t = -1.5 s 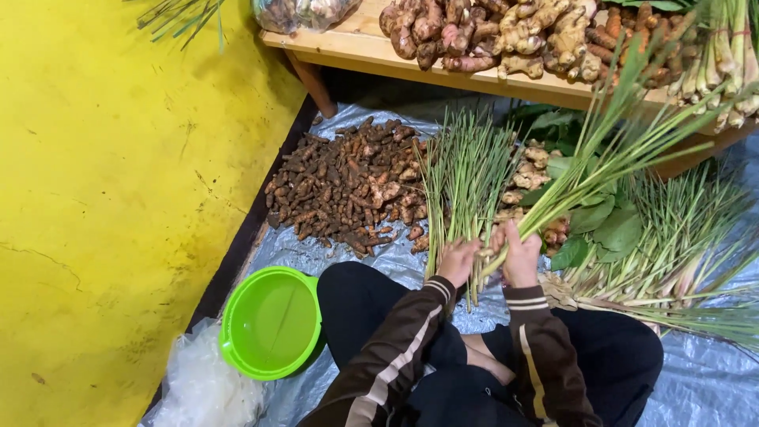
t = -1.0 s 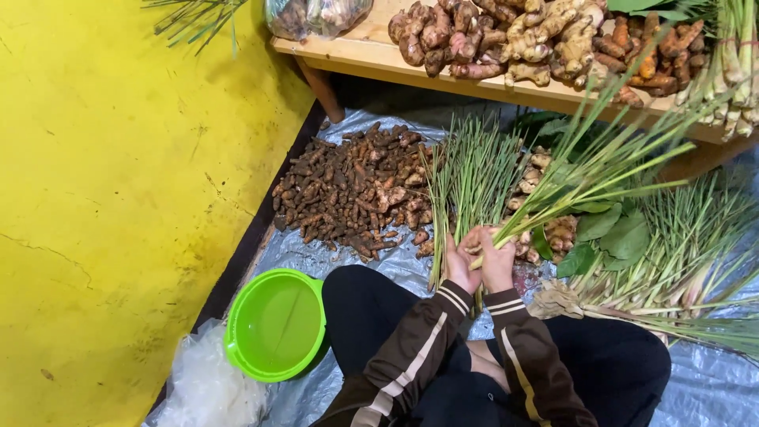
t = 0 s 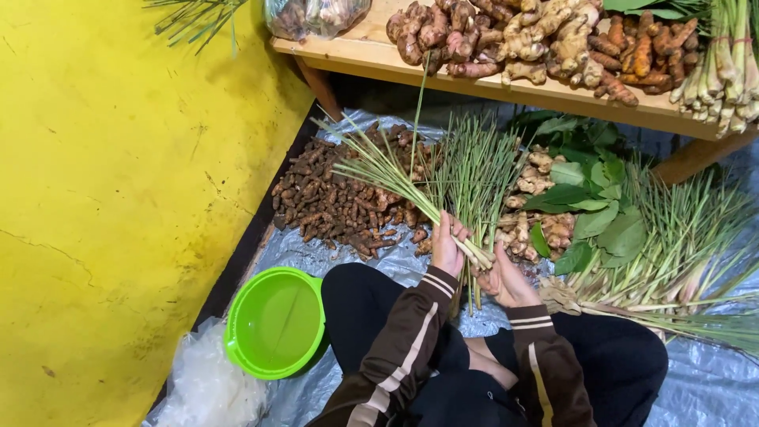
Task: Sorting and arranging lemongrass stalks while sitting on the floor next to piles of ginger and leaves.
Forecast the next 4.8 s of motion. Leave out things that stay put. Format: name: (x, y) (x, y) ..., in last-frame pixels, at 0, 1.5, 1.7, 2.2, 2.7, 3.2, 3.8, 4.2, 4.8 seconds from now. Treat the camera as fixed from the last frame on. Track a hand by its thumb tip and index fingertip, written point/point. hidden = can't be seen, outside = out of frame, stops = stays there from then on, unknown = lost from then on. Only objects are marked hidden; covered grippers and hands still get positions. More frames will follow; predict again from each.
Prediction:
bunch of lemongrass stalks: (409, 192) (462, 241) (441, 245) (471, 257) (481, 250) (485, 267) (466, 301) (443, 306) (452, 303)
left hand: (438, 209)/(448, 224) (445, 217)/(403, 190) (504, 267)/(502, 240) (517, 266)/(487, 269) (520, 255)/(507, 247) (528, 243)/(519, 261) (524, 273)/(513, 266) (490, 264)/(485, 273) (488, 263)/(482, 268)
right hand: (503, 237)/(471, 255) (532, 241)/(534, 241) (521, 238)/(522, 240) (511, 244)/(532, 219) (526, 233)/(557, 219) (555, 226)/(569, 219) (528, 232)/(524, 239) (525, 242)/(515, 250) (505, 275)/(507, 275)

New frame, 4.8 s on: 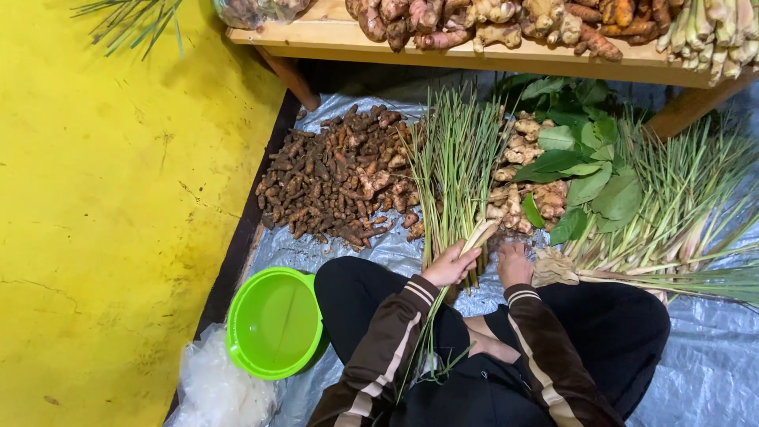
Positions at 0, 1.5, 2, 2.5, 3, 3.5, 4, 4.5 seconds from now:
bunch of lemongrass stalks: (442, 292) (446, 298) (447, 293) (446, 289) (457, 266) (413, 244) (468, 161) (477, 142)
red rubber band: hidden (506, 227) (483, 247) hidden hidden hidden hidden hidden
left hand: (476, 247)/(470, 252) (485, 253)/(479, 257) (478, 261)/(481, 251) (473, 233)/(465, 232) (493, 249)/(485, 242) (499, 251)/(493, 235) (494, 248)/(494, 236) (496, 221)/(495, 210)
right hand: (499, 253)/(502, 253) (501, 232)/(513, 217) (480, 258)/(491, 224) (516, 249)/(504, 254) (520, 211)/(513, 195) (502, 239)/(500, 232) (537, 226)/(529, 220) (523, 233)/(500, 232)

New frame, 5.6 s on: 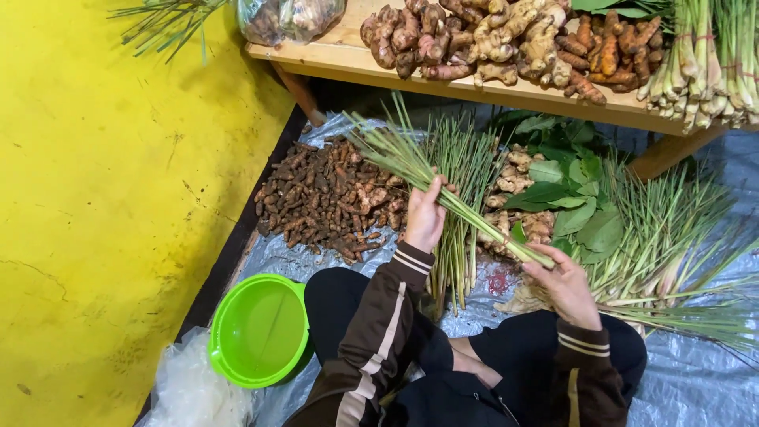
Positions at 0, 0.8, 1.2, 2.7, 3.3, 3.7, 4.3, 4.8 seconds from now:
bunch of lemongrass stalks: (448, 199) (458, 185) (574, 62) (697, 46) (692, 55) (692, 55) (692, 55) hidden
left hand: (434, 176)/(437, 170) (494, 207)/(489, 202) (531, 179)/(529, 156) (605, 149)/(656, 104) (507, 252)/(508, 228) (431, 263)/(431, 254) (429, 265)/(429, 259) (439, 268)/(437, 258)
right hand: (524, 268)/(531, 244) (522, 249)/(534, 223) (620, 120)/(648, 101) (673, 111)/(678, 94) (624, 161)/(653, 134) (469, 281)/(476, 267) (437, 299)/(463, 286) (446, 290)/(449, 288)

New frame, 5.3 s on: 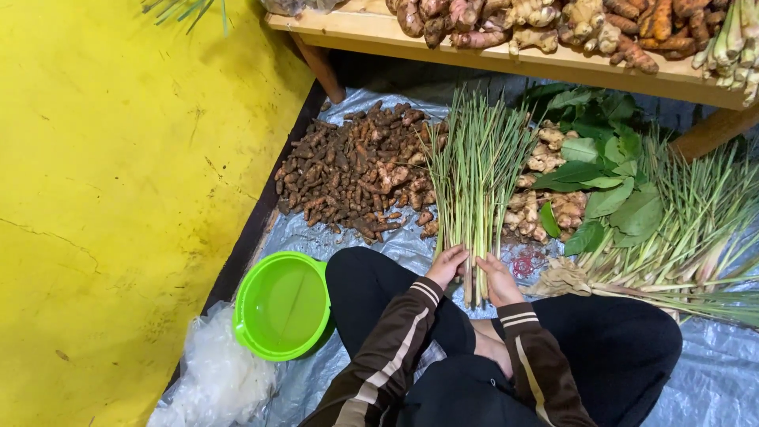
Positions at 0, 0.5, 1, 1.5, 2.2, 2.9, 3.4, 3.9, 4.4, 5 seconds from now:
bunch of lemongrass stalks: (479, 208) (479, 210) (476, 215) (475, 214) (472, 211) (447, 186) (384, 221) (383, 231) (431, 242) (448, 286)
left hand: (468, 251)/(470, 246) (463, 245)/(461, 238) (471, 260)/(468, 246) (466, 255)/(466, 244) (476, 251)/(471, 252) (454, 212)/(461, 218) (453, 214)/(468, 239) (452, 220)/(476, 239) (522, 296)/(516, 284) (510, 276)/(494, 276)
right hand: (478, 254)/(477, 252) (467, 269)/(469, 271) (478, 256)/(487, 256) (470, 261)/(484, 255) (464, 267)/(477, 249) (512, 259)/(459, 252) (527, 229)/(501, 220) (491, 236)/(489, 234) (543, 229)/(538, 233) (510, 247)/(516, 230)

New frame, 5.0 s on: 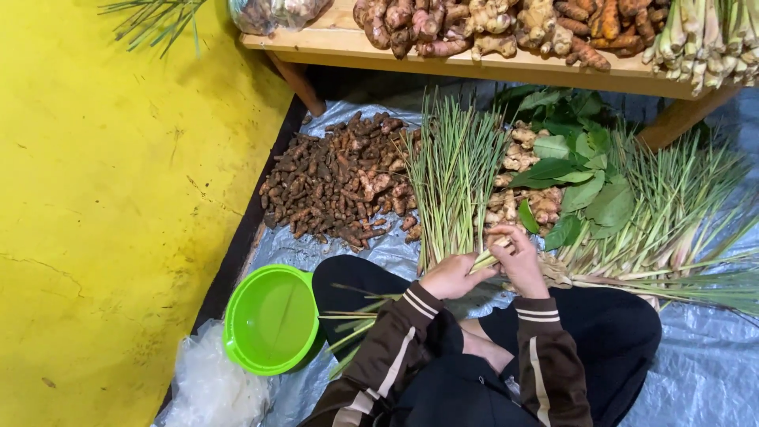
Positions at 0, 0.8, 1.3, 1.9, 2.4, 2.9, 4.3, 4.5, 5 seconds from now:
bunch of lemongrass stalks: (433, 288) (464, 298) (451, 300) (453, 294) (452, 297) (457, 303) (438, 252) (416, 241) (422, 221)
left hand: (490, 273)/(476, 275) (503, 254)/(502, 272) (489, 241)/(488, 249) (486, 238)/(483, 246) (488, 240)/(482, 248) (502, 260)/(496, 266) (494, 228)/(494, 217) (499, 243)/(496, 229) (490, 244)/(492, 231)
right hand: (489, 245)/(494, 228) (514, 227)/(506, 233) (512, 238)/(513, 239) (491, 255)/(495, 254) (524, 236)/(526, 231) (504, 239)/(509, 217) (551, 219)/(527, 191) (531, 219)/(530, 199) (515, 233)/(518, 229)

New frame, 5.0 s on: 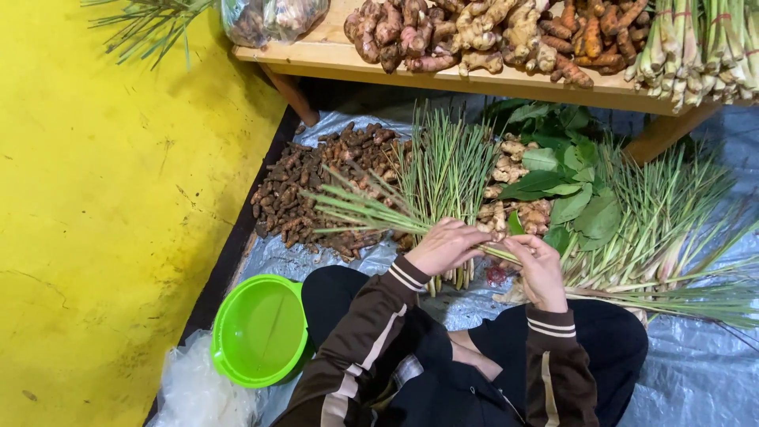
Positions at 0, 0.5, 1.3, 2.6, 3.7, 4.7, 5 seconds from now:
bunch of lemongrass stalks: (417, 227) (445, 175) (464, 148) (455, 148) (491, 132) outside (692, 18)
red rubber band: hidden hidden hidden hidden hidden (710, 35) (688, 50)
left hand: (484, 251)/(486, 239) (487, 233)/(482, 207) (483, 231)/(478, 209) (470, 211)/(478, 196) (484, 210)/(485, 197) (569, 188)/(581, 169) (570, 180)/(578, 163)
right hand: (509, 241)/(511, 238) (513, 238)/(501, 233) (505, 243)/(492, 230) (496, 248)/(489, 231) (486, 249)/(492, 230) (684, 91)/(724, 66) (664, 78)/(699, 67)

